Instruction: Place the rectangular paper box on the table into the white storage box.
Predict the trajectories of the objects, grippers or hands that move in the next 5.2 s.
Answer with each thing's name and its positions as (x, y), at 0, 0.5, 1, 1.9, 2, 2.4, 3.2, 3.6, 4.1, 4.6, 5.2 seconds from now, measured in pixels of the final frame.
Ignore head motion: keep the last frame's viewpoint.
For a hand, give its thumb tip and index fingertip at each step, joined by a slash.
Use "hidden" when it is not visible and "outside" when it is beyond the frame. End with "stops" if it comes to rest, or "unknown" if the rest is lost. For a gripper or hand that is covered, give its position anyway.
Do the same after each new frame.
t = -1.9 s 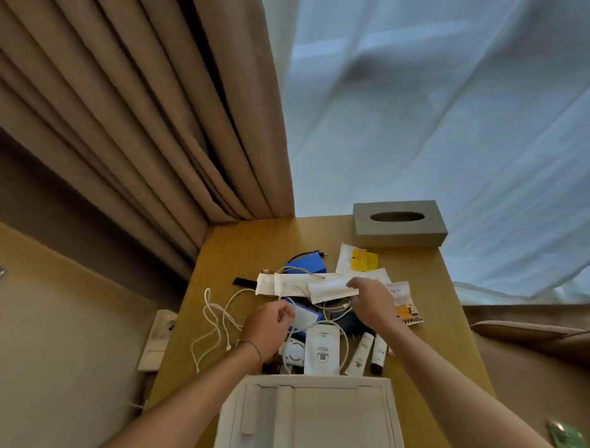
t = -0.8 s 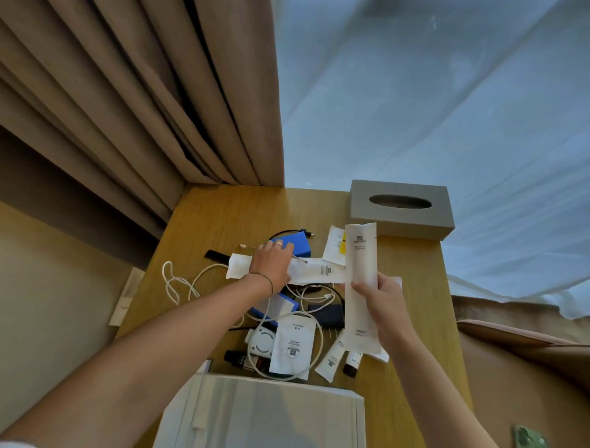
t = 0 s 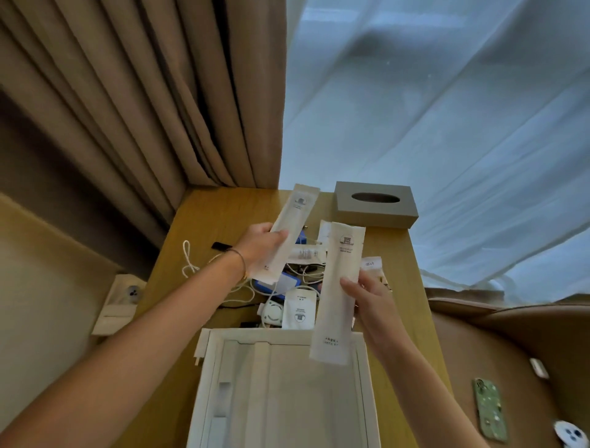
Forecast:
long white paper packet: (337, 293) (292, 383) (285, 401) (277, 406) stops
long white paper packet: (286, 233) (233, 303) (219, 349) (297, 404) (302, 407) (301, 410) (301, 402) stops
long white paper packet: (304, 254) (304, 254) (304, 254) (304, 254) (304, 254) (304, 254) (304, 254) (283, 255) (303, 234) (363, 260) (359, 292)
white sachet with logo: (300, 310) (300, 310) (300, 310) (300, 310) (300, 310) (300, 310) (300, 310) (300, 310) (300, 310) (303, 312) (278, 304)
left hand: (287, 230)/(288, 232) (234, 302)/(233, 295) (218, 348)/(220, 339) (293, 406)/(291, 395) (298, 407)/(296, 400) (301, 407)/(287, 407) (264, 292)/(271, 297) (255, 289)/(262, 292) (279, 300)/(282, 303) (308, 312)/(289, 289) (274, 283)/(280, 264)
right hand: (341, 279)/(333, 269) (286, 381)/(285, 364) (281, 396)/(282, 391) (320, 379)/(315, 383) (321, 382)/(315, 385) (323, 386)/(316, 388) (304, 261)/(297, 247) (295, 258)/(286, 236) (308, 241)/(307, 233) (351, 268)/(355, 259) (356, 292)/(359, 280)

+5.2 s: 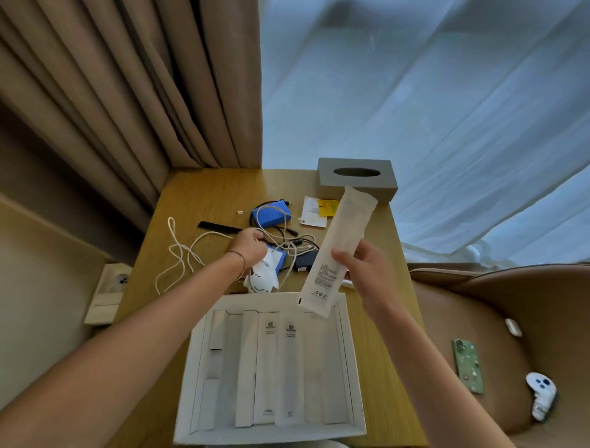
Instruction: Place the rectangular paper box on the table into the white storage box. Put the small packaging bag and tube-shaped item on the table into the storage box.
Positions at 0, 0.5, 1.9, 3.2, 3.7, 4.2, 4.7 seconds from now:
long white paper packet: (338, 252) (305, 330) (310, 372) (305, 365) stops
white sachet with logo: (264, 272) (241, 292) (249, 354) (282, 385) stops
white and orange snack packet: (354, 246) (354, 246) (354, 246) (354, 246) (350, 243) (353, 230) (358, 236)
left hand: (259, 252)/(264, 234) (235, 282)/(233, 261) (248, 343)/(246, 320) (301, 290)/(308, 288) (307, 254)/(315, 254) (318, 211)/(317, 203) (317, 217)/(308, 198)
right hand: (333, 250)/(336, 238) (302, 323)/(303, 337) (292, 357)/(295, 358) (358, 257)/(350, 258) (349, 239)/(361, 237) (352, 225)/(353, 224) (356, 230)/(358, 226)

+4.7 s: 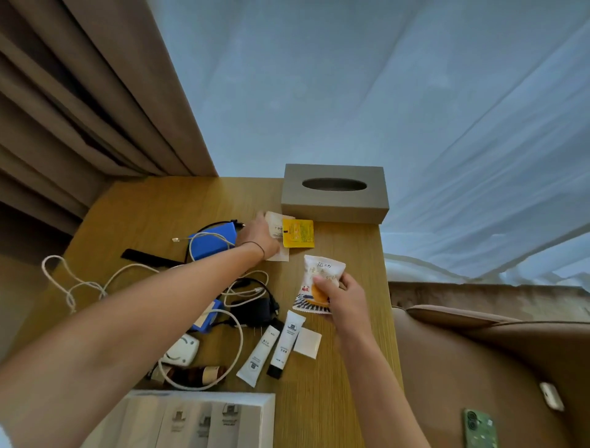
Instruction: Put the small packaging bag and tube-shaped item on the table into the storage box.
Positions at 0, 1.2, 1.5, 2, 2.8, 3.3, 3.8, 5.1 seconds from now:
white and orange snack packet: (318, 285) outside outside hidden hidden outside stops
small flat white sachet: (277, 235) (122, 347) (98, 409) (151, 446) outside stops
white tube with black cap: (286, 344) (286, 344) (286, 344) (286, 344) (286, 344) (286, 344) (282, 341) (276, 400)
white tube with black cap: (260, 354) (260, 354) (260, 354) (260, 354) (260, 354) (260, 354) (260, 354) (249, 328)
left hand: (277, 246)/(266, 219) (93, 364)/(102, 350) (59, 433)/(77, 411) outside/(139, 431) outside (186, 382)/(192, 383) (226, 345)/(231, 347) (256, 333)/(249, 322)
right hand: (314, 277)/(319, 270) outside outside/(170, 446) (190, 430)/(206, 402) (222, 441)/(212, 421) (286, 346)/(275, 350) (266, 354)/(278, 364) outside/(257, 401)

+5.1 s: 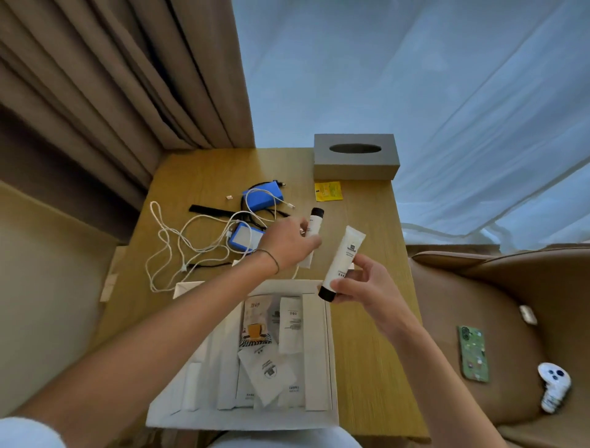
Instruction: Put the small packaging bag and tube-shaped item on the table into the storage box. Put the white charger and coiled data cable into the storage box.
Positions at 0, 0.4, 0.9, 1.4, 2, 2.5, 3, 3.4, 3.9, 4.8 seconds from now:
white tube with black cap: (342, 262) (247, 327) (210, 371) (209, 386) hidden hidden hidden hidden hidden hidden
white tube with black cap: (312, 236) (207, 276) (145, 329) (160, 351) (204, 377) (205, 392) (203, 373) stops
white cube charger: (343, 262) (343, 262) (343, 262) (343, 262) (343, 262) (343, 262) (343, 262) (336, 258) (328, 254) (289, 254)
left hand: (318, 237)/(310, 234) (217, 278)/(209, 250) (161, 321)/(150, 286) (177, 338)/(173, 308) (214, 352)/(212, 336) (216, 354)/(214, 342) (216, 285)/(218, 283) (237, 248)/(241, 248) (243, 250)/(252, 251) (249, 269)/(256, 254)
right hand: (330, 285)/(330, 263) (242, 319)/(237, 314) (209, 357)/(212, 341) (211, 353)/(212, 341) (238, 336)/(230, 324) (241, 334)/(231, 325) (253, 267)/(240, 263) (306, 241)/(299, 234) (322, 259)/(330, 251) (275, 240)/(271, 243)

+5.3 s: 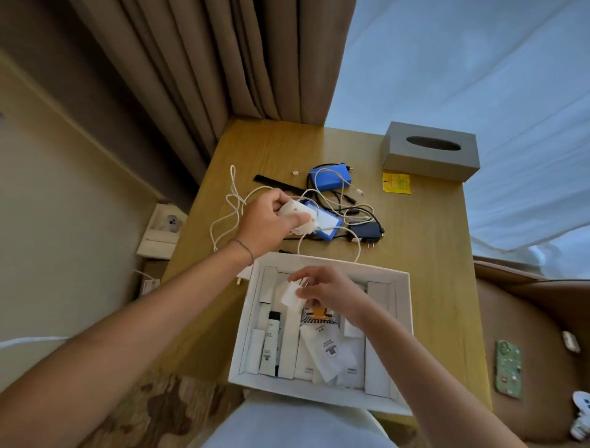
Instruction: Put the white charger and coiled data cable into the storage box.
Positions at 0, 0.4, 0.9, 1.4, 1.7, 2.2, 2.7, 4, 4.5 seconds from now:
white cube charger: (294, 296) (286, 299) (277, 302) stops
rounded white plug adapter: (298, 217) (243, 241) (256, 277) (344, 352) (353, 361) (353, 353) stops
white data cable: (347, 230) (347, 230) (347, 230) (347, 230) (347, 230) (347, 230) (327, 228) (305, 189) (286, 180)
left hand: (308, 216)/(295, 209) (242, 232)/(240, 230) (260, 280)/(257, 262) (350, 356)/(345, 332) (360, 360)/(354, 341) (358, 301)/(351, 306) (317, 226)/(301, 225) (331, 146)/(346, 146) (295, 131)/(288, 128)
right hand: (299, 293)/(291, 282) (281, 288)/(281, 291) (282, 283)/(281, 280) (379, 293)/(367, 287) (383, 300)/(371, 293) (380, 266)/(366, 262) (357, 231)/(345, 228) (326, 173)/(329, 135) (295, 233)/(316, 160)

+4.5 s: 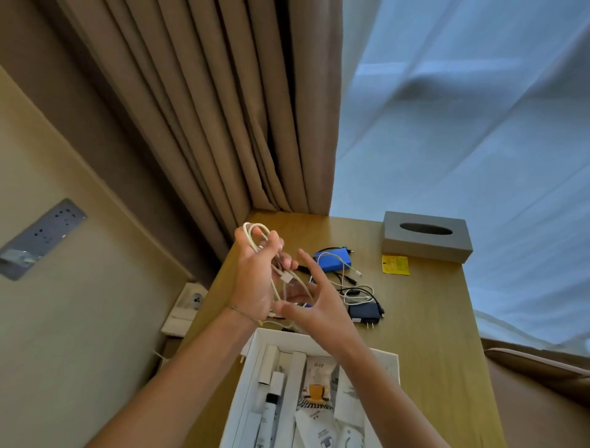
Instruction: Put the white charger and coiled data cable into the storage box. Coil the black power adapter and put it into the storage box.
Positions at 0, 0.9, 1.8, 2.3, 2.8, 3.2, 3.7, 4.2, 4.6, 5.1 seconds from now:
white data cable: (275, 266) (286, 304) (246, 268) (268, 286) (268, 307) (290, 343) (341, 443) (332, 447) (311, 435) (311, 435)
left hand: (274, 233)/(269, 232) (275, 322)/(273, 301) (223, 247)/(234, 249) (254, 285)/(266, 286) (254, 279)/(262, 294) (293, 325)/(295, 360) outside/(333, 426) outside/(334, 421) (334, 348)/(334, 352) (337, 312)/(341, 309)
right hand: (273, 310)/(294, 252) (264, 295)/(265, 308) (258, 291)/(250, 308) (264, 289)/(254, 315) (271, 319)/(265, 348) (321, 373)/(312, 374) (362, 398)/(347, 393) (358, 389)/(344, 383) (369, 331)/(354, 327) (371, 317)/(370, 310)

